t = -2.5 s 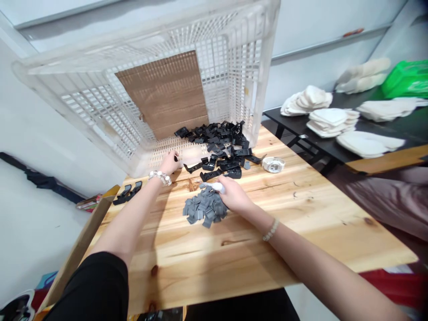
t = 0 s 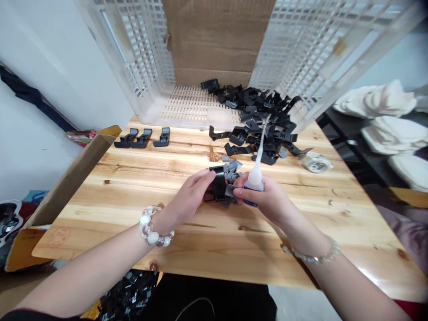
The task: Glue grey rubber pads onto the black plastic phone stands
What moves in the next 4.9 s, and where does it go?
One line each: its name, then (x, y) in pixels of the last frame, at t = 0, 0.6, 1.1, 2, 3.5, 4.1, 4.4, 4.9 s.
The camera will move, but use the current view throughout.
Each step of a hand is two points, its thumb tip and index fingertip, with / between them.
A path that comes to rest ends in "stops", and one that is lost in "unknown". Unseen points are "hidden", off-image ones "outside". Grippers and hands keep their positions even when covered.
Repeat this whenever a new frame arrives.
white glue bottle with long nozzle: (253, 183) (252, 182) (255, 182) (254, 182) (255, 183) (274, 153) (300, 154) (296, 165)
black plastic phone stand: (217, 182) (223, 183) (225, 182) (217, 180) (217, 179) (217, 184) (221, 204) (222, 214)
grey rubber pad: (230, 190) (231, 193) (232, 192) (228, 185) (226, 188) (224, 190) (228, 208) (229, 220)
left hand: (219, 171)/(226, 179) (230, 190)/(234, 182) (233, 196)/(235, 176) (226, 189)/(227, 174) (229, 185)/(233, 185) (225, 186)/(230, 186) (229, 203)/(235, 203) (231, 218)/(235, 216)
right hand: (231, 190)/(239, 190) (233, 191)/(236, 190) (235, 190)/(238, 188) (232, 187)/(235, 185) (239, 180)/(235, 174) (279, 148)/(282, 155) (310, 138)/(315, 161) (289, 152)/(297, 158)

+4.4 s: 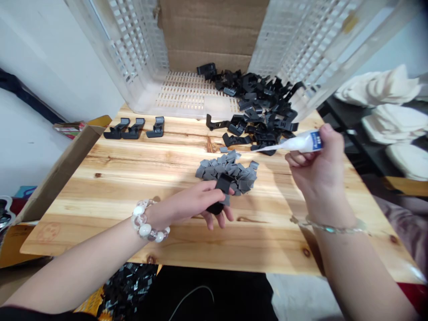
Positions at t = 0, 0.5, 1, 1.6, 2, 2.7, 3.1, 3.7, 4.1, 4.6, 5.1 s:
white glue bottle with long nozzle: (303, 143) (299, 155) (302, 155) (304, 155) (297, 157) (307, 155) (297, 143) (263, 172) (261, 165) (249, 171) (260, 168)
black plastic phone stand: (219, 196) (220, 206) (221, 209) (221, 208) (221, 208) (220, 206) (223, 182) (219, 173) (222, 174) (224, 175) (226, 188)
grey rubber pad: (227, 200) (228, 212) (228, 215) (227, 214) (227, 213) (227, 212) (228, 191) (225, 181) (227, 184) (230, 184) (232, 173)
left hand: (227, 195)/(234, 195) (229, 211)/(233, 208) (229, 213)/(230, 211) (230, 212)/(229, 210) (230, 211)/(231, 210) (228, 209)/(230, 208) (232, 190)/(235, 187) (228, 177)/(232, 170) (231, 181)/(234, 174) (231, 181)/(232, 176) (231, 187)/(234, 191)
right hand: (315, 125)/(319, 150) (292, 140)/(300, 146) (294, 143)/(302, 145) (295, 144)/(302, 144) (289, 145)/(296, 147) (296, 143)/(306, 144) (311, 127)/(298, 137) (266, 153)/(255, 167) (239, 180)/(244, 177) (228, 186)/(234, 182) (235, 174)/(242, 172)

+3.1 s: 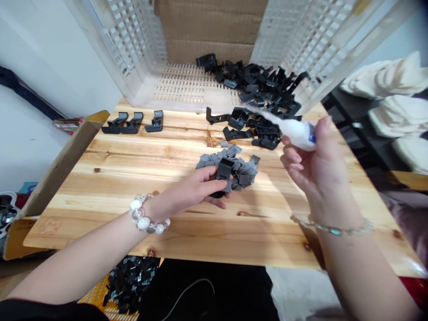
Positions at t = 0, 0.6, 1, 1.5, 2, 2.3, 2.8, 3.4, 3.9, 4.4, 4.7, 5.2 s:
white glue bottle with long nozzle: (300, 135) (264, 165) (262, 158) (249, 165) (261, 161) (258, 163) (255, 165) (255, 162) (255, 161) (253, 162) (266, 154) (269, 151)
black plastic phone stand: (223, 177) (218, 167) (222, 168) (223, 169) (226, 182) (226, 185) (226, 185) (228, 183) (228, 183) (228, 184) (214, 167) (171, 141)
grey rubber pad: (228, 185) (224, 175) (227, 178) (230, 179) (232, 167) (230, 169) (229, 169) (230, 168) (229, 170) (229, 170) (217, 153) (173, 133)
left hand: (232, 184)/(234, 181) (227, 171)/(232, 164) (230, 175)/(234, 168) (231, 175)/(232, 170) (231, 181)/(233, 185) (229, 182)/(234, 186) (228, 182)/(234, 184) (230, 183)/(235, 182) (232, 185)/(235, 184) (231, 185)/(234, 185) (217, 164)/(223, 167) (171, 135)/(166, 131)
right hand: (316, 117)/(301, 128) (267, 145)/(255, 160) (239, 173)/(244, 171) (228, 180)/(234, 176) (235, 168)/(242, 166) (233, 169)/(239, 167) (232, 169)/(238, 169) (229, 169)/(241, 164) (229, 171)/(241, 164) (228, 171)/(240, 165) (243, 155)/(248, 158) (247, 150)/(253, 154)

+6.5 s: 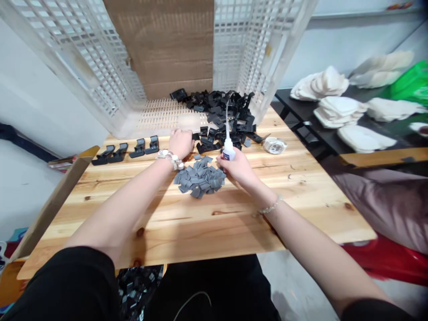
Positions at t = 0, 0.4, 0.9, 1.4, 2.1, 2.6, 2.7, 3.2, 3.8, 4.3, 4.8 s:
white glue bottle with long nozzle: (228, 152) (225, 153) (232, 152) (218, 157) (216, 160) (211, 169) (212, 166) (212, 167) (205, 175) (222, 146) (242, 139)
black plastic phone stand: (196, 136) (181, 168) (182, 179) (180, 188) (184, 194) (186, 192) (185, 190) (188, 188) (187, 184) stops
grey rubber pad: hidden hidden (224, 167) (202, 171) (199, 175) (196, 180) (196, 178) (195, 177) hidden hidden hidden
left hand: (194, 140)/(192, 137) (187, 158)/(187, 155) (188, 183)/(193, 172) (189, 173)/(190, 174) (195, 195)/(197, 176) (194, 196)/(201, 173) (193, 193)/(200, 172) (195, 189)/(203, 170) (194, 182)/(197, 166) (191, 176)/(191, 161) (193, 179)/(194, 164)
right hand: (216, 159)/(221, 157) (219, 163)/(219, 158) (225, 165)/(228, 159) (205, 174)/(212, 166) (200, 176)/(209, 169) (196, 180)/(202, 173) (197, 177)/(203, 171) (196, 175)/(203, 176) (191, 186)/(197, 178) (217, 148)/(226, 145) (240, 134)/(251, 151)

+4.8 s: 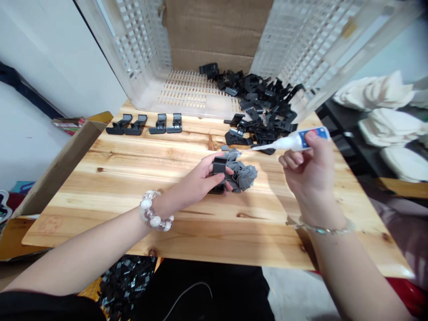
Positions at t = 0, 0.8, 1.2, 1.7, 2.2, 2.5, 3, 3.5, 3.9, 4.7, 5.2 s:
white glue bottle with long nozzle: (303, 140) (297, 146) (296, 146) (299, 146) (301, 146) (313, 143) (266, 153) (243, 172) (254, 168) (241, 180) (254, 167)
black plastic phone stand: (219, 175) (220, 176) (220, 176) (220, 177) (219, 177) (217, 176) (216, 175) (220, 173) (222, 183) stops
left hand: (228, 174)/(228, 156) (229, 177)/(231, 157) (230, 178)/(232, 159) (229, 177)/(231, 159) (228, 176)/(228, 160) (227, 175)/(228, 159) (222, 168)/(227, 161) (223, 172)/(229, 158) (228, 180)/(231, 162) (228, 182)/(240, 172) (227, 179)/(236, 174)
right hand: (305, 132)/(309, 156) (287, 142)/(304, 154) (285, 143)/(302, 152) (288, 141)/(306, 153) (290, 141)/(306, 152) (303, 139)/(312, 149) (255, 170)/(266, 154) (222, 184)/(231, 175) (233, 173)/(237, 169) (229, 179)/(227, 179) (234, 171)/(239, 171)

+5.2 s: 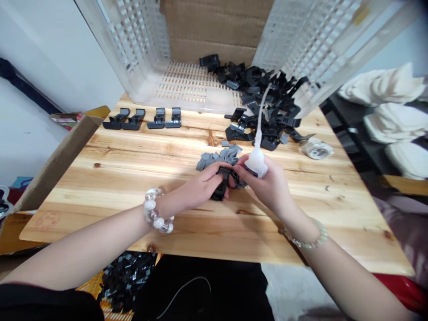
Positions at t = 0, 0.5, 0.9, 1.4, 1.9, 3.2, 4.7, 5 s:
white glue bottle with long nozzle: (255, 163) (263, 160) (264, 158) (265, 158) (260, 160) (255, 160) (280, 140) (270, 142)
black plastic phone stand: (221, 182) (221, 183) (219, 183) (216, 181) (215, 181) (182, 150) (107, 148) (107, 148)
black plastic phone stand: (238, 134) (238, 134) (238, 134) (238, 134) (238, 134) (238, 134) (242, 114) (240, 114)
grey rubber pad: (226, 169) (224, 171) (223, 170) (220, 165) (219, 164) hidden (120, 137) (120, 137)
left hand: (227, 175)/(237, 170) (228, 175)/(233, 172) (226, 175)/(231, 174) (227, 167)/(228, 171) (222, 167)/(229, 169) (181, 126)/(179, 118) (246, 118)/(246, 106) (247, 116)/(243, 116)
right hand: (234, 167)/(240, 167) (240, 161)/(246, 163) (241, 160)/(247, 162) (242, 160)/(248, 161) (238, 163)/(244, 164) (237, 162)/(243, 164) (262, 142)/(265, 145) (254, 148)/(258, 148)

